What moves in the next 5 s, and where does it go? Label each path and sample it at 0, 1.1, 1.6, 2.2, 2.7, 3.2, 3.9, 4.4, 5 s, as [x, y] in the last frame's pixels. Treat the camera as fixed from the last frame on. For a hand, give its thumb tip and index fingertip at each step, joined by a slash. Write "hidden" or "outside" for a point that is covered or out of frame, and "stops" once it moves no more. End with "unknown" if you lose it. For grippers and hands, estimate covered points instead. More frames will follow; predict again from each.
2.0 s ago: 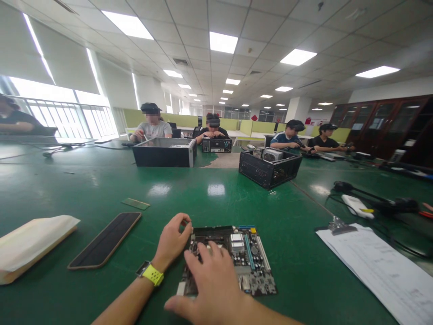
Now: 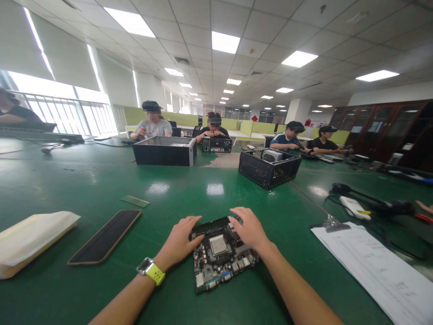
black computer motherboard: [223, 248] [221, 261] [220, 260] [223, 255] [257, 210] [250, 226] [226, 246] [222, 259] [222, 259]
left hand: [202, 235]/[203, 218] [194, 231]/[196, 231] [197, 228]/[198, 229] [195, 220]/[195, 224] [196, 222]/[195, 224] [198, 225]/[199, 219] [203, 238]/[205, 215] [195, 230]/[198, 231] [195, 230]/[199, 225]
right hand: [230, 220]/[227, 213] [231, 228]/[227, 229] [227, 227]/[225, 224] [173, 315]/[183, 299] [233, 220]/[237, 222] [213, 241]/[221, 239] [229, 226]/[229, 219] [231, 227]/[226, 228] [219, 231]/[219, 224]

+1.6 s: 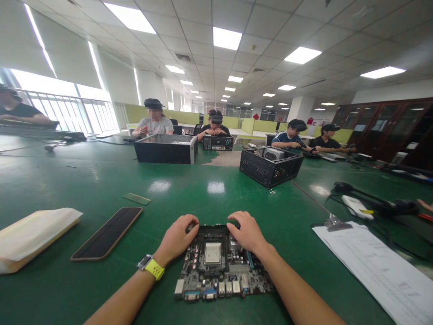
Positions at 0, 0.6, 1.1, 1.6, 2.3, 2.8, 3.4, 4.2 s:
black computer motherboard: [221, 258] [224, 253] [259, 209] [251, 225] [227, 244] [223, 257] [223, 257] [247, 231]
left hand: [198, 226]/[199, 227] [196, 218]/[196, 222] [197, 220]/[196, 222] [199, 223]/[200, 217] [204, 235]/[206, 213] [196, 228]/[199, 229] [196, 228]/[200, 223] [193, 223]/[197, 219]
right hand: [228, 225]/[226, 222] [175, 311]/[184, 295] [234, 218]/[238, 220] [214, 239]/[222, 237] [230, 224]/[230, 217] [232, 225]/[227, 226] [221, 229]/[220, 222] [219, 256]/[214, 250]

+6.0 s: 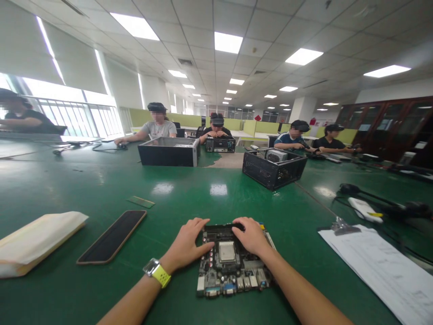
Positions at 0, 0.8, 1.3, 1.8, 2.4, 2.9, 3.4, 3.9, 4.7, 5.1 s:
black computer motherboard: [235, 255] [232, 269] [232, 268] [232, 269] [238, 265] [242, 250] [267, 214] [275, 209] [270, 210] [251, 242]
left hand: [210, 242]/[211, 222] [200, 237]/[203, 237] [201, 237]/[203, 237] [201, 237]/[205, 236] [203, 238]/[205, 237] [203, 228]/[202, 227] [202, 227]/[202, 226] [202, 227]/[202, 227] [203, 227]/[203, 226] [208, 230]/[208, 221]
right hand: [234, 228]/[232, 224] [237, 234]/[232, 234] [236, 234]/[231, 233] [234, 234]/[230, 232] [180, 309]/[184, 295] [198, 290]/[200, 278] [239, 223]/[243, 219] [253, 217]/[254, 212] [264, 209]/[272, 196] [245, 232]/[252, 216]

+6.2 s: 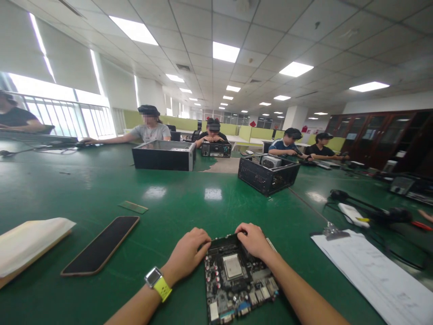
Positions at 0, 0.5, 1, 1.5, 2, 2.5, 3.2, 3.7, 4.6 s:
black computer motherboard: [239, 270] [240, 269] [245, 259] [262, 212] [259, 219] [228, 260] [224, 279] [224, 280] [245, 251]
left hand: [210, 243]/[212, 247] [211, 244]/[212, 244] [202, 234]/[202, 232] [203, 235]/[204, 234] [205, 236]/[205, 236] [205, 243]/[206, 222] [195, 244]/[198, 242] [194, 245]/[198, 244] [196, 231]/[196, 232]
right hand: [241, 234]/[236, 235] [237, 235]/[234, 229] [207, 292]/[206, 273] [249, 221]/[255, 220] [240, 230]/[247, 228] [225, 236]/[224, 229] [234, 243]/[230, 244] [233, 242]/[229, 244] [203, 276]/[208, 263]

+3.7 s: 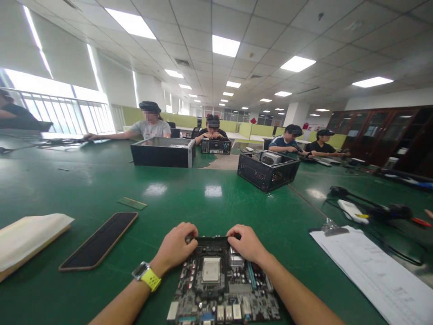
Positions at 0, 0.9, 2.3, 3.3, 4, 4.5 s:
black computer motherboard: [221, 274] [242, 247] [227, 261] [224, 270] stops
left hand: [192, 241]/[196, 240] [194, 227]/[194, 228] [204, 239]/[204, 224] [196, 236]/[200, 236] stops
right hand: [231, 238]/[227, 239] [201, 271]/[206, 258] [230, 230]/[230, 220] [235, 235]/[229, 236] stops

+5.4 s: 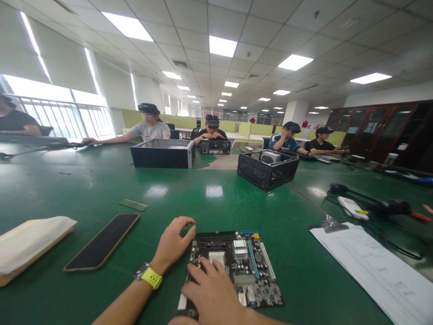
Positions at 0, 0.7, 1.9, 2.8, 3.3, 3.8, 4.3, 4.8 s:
black computer motherboard: [228, 265] [268, 220] [244, 249] [227, 267] stops
left hand: [194, 227]/[195, 225] [194, 227]/[195, 228] [197, 231]/[199, 227] [201, 239]/[202, 237] [193, 233]/[200, 235] [193, 237]/[198, 237] stops
right hand: outside/[177, 294] [242, 227]/[241, 230] [216, 258]/[214, 255] [236, 230]/[231, 231] stops

